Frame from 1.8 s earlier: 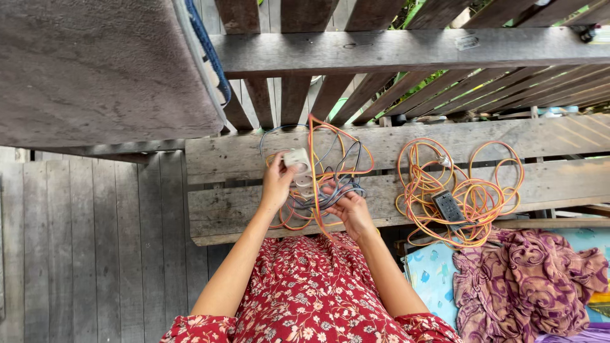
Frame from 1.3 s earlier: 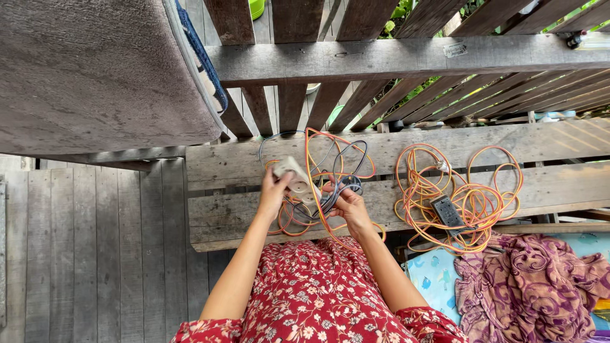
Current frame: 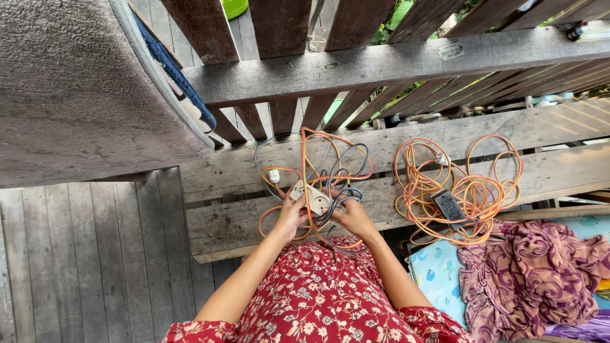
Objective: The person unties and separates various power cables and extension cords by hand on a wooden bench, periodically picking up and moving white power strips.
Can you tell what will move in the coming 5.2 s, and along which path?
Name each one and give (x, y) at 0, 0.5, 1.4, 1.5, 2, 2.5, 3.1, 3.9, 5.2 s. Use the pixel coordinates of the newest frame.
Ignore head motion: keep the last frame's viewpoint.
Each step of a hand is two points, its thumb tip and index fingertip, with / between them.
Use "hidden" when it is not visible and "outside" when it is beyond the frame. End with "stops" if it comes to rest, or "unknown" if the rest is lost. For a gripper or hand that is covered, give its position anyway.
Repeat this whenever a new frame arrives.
white power strip: (310, 197) (321, 197) (389, 176) (390, 178) (397, 180) (388, 190) (385, 216) (381, 253) (367, 266)
tangle of orange and dark cables: (319, 184) (318, 182) (306, 181) (305, 184) (302, 185) (300, 185) (295, 199) (298, 226) (303, 186)
left hand: (303, 193)/(299, 188) (312, 204)/(294, 174) (267, 194)/(267, 193) (267, 196)/(263, 194) (247, 195)/(237, 192) (302, 201)/(290, 195) (269, 220)/(282, 213) (285, 335)/(292, 316) (299, 202)/(270, 197)
right hand: (326, 210)/(326, 190) (329, 204)/(331, 189) (399, 185)/(395, 170) (399, 186)/(396, 171) (406, 189)/(403, 172) (398, 201)/(396, 184) (393, 226)/(390, 207) (390, 266)/(386, 243) (376, 280)/(366, 275)

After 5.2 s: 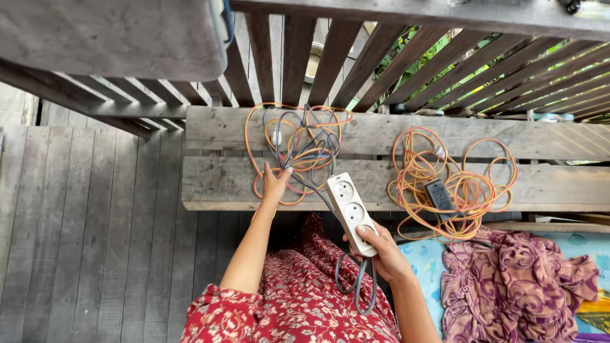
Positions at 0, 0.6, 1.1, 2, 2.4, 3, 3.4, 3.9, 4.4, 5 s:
white power strip: (353, 214) (436, 115) (330, 154) (315, 168) (185, 130) (180, 170) (148, 156) (164, 191) (181, 204) (216, 199)
left hand: (293, 163)/(264, 154) (273, 167)/(278, 169) (300, 166)/(308, 163) (324, 173)/(318, 160) (193, 130)/(189, 118) (180, 175)/(191, 162) (163, 161)/(161, 152) (177, 194)/(175, 186) (191, 207)/(193, 203) (222, 202)/(222, 200)
right hand: (360, 226)/(350, 225) (438, 126)/(425, 128) (338, 162)/(337, 153) (329, 158)/(321, 158) (346, 168)/(343, 168) (344, 144)/(342, 140) (349, 164)/(351, 159) (286, 198)/(289, 191) (274, 195)/(289, 187) (273, 190)/(281, 187)

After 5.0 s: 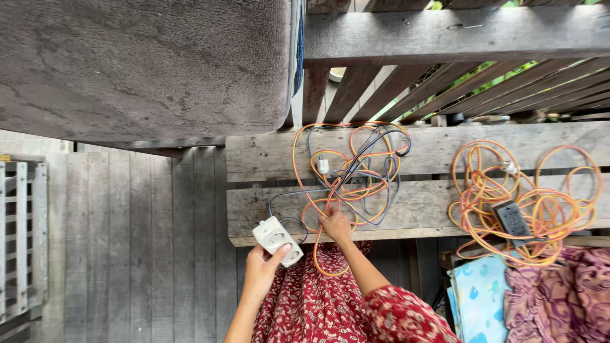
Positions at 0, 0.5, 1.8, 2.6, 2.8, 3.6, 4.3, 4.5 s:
white power strip: (278, 242) (282, 234) (332, 210) (341, 204) (354, 210) (394, 205) (558, 160) (575, 166)
tangle of orange and dark cables: (349, 179) (357, 194) (375, 180) (383, 184) (384, 181) (368, 177) (367, 176) (372, 176)
left hand: (287, 247)/(283, 242) (286, 232)/(280, 224) (336, 202)/(338, 197) (349, 200)/(336, 187) (365, 210)/(356, 188) (366, 195)/(364, 194) (370, 220)/(367, 200) (385, 207)/(361, 170)
right hand: (320, 217)/(327, 212) (331, 229)/(330, 216) (377, 192)/(359, 191) (373, 216)/(373, 185) (369, 218)/(371, 191) (400, 211)/(404, 188) (574, 195)/(553, 173) (583, 201)/(553, 178)

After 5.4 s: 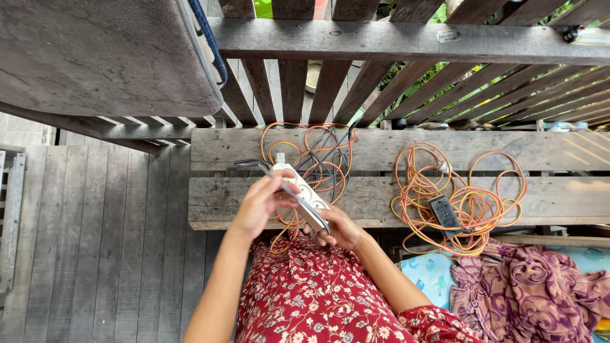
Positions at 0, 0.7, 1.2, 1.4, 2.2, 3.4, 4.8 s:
white power strip: (301, 197) (404, 166) (387, 160) (384, 155) (403, 150) (470, 131) (347, 137)
tangle of orange and dark cables: (310, 170) (306, 174) (295, 172) (290, 168) (302, 172) (296, 175) (288, 156)
left hand: (276, 178)/(292, 177) (330, 226)/(327, 219) (257, 172)/(275, 185) (253, 194)/(278, 201) (297, 194)/(288, 186) (260, 193)/(265, 190) (296, 179)/(313, 169)
right hand: (319, 208)/(306, 205) (420, 198)/(392, 190) (395, 180)/(380, 180) (392, 176)/(378, 177) (410, 167)/(395, 172) (475, 144)/(459, 147) (347, 151)/(341, 154)

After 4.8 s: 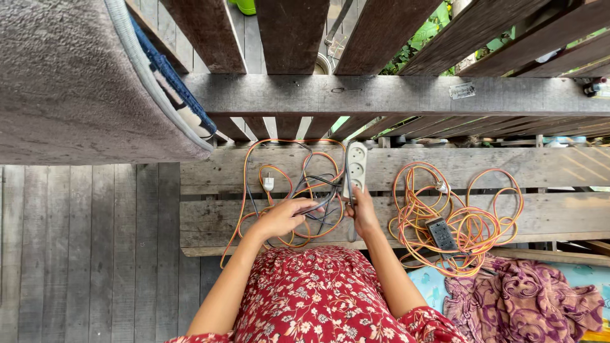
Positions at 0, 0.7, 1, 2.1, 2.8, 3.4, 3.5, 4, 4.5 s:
white power strip: (356, 170) (319, 171) (320, 171) (406, 219) (373, 224) (419, 194) (418, 193) (439, 191) (422, 199)
tangle of orange and dark cables: (294, 192) (288, 187) (289, 187) (290, 214) (290, 214) (297, 198) (294, 201) (286, 202) (293, 202)
left hand: (302, 219)/(320, 207) (280, 210)/(298, 202) (274, 208)/(287, 201) (225, 175)/(211, 165) (341, 242)/(334, 225) (302, 217)/(292, 207) (331, 229)/(328, 213) (316, 234)/(306, 210) (313, 221)/(313, 210)
right hand: (355, 185)/(349, 186) (323, 184)/(324, 178) (323, 188)/(333, 185) (407, 231)/(400, 237) (383, 246)/(376, 242) (429, 212)/(420, 213) (432, 211)/(423, 212) (454, 209)/(445, 212) (433, 214)/(425, 217)

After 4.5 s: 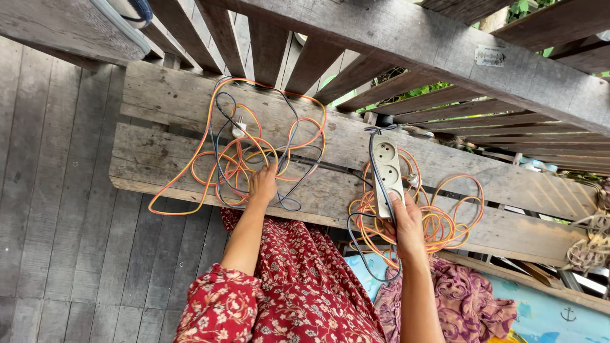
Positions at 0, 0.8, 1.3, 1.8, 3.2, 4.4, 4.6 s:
white power strip: (387, 175) (349, 160) (361, 133) (344, 140) (317, 180) (335, 153) (338, 156)
left hand: (270, 178)/(273, 167) (255, 176)/(255, 167) (258, 170)/(260, 158) (261, 176)/(262, 157) (245, 165)/(205, 140) (297, 171)/(292, 163) (278, 154)/(274, 152)
right hand: (394, 194)/(385, 196) (361, 169)/(367, 154) (380, 142)/(384, 134) (338, 174)/(337, 138) (329, 162)/(327, 160) (357, 138)/(356, 129) (359, 140)/(360, 136)

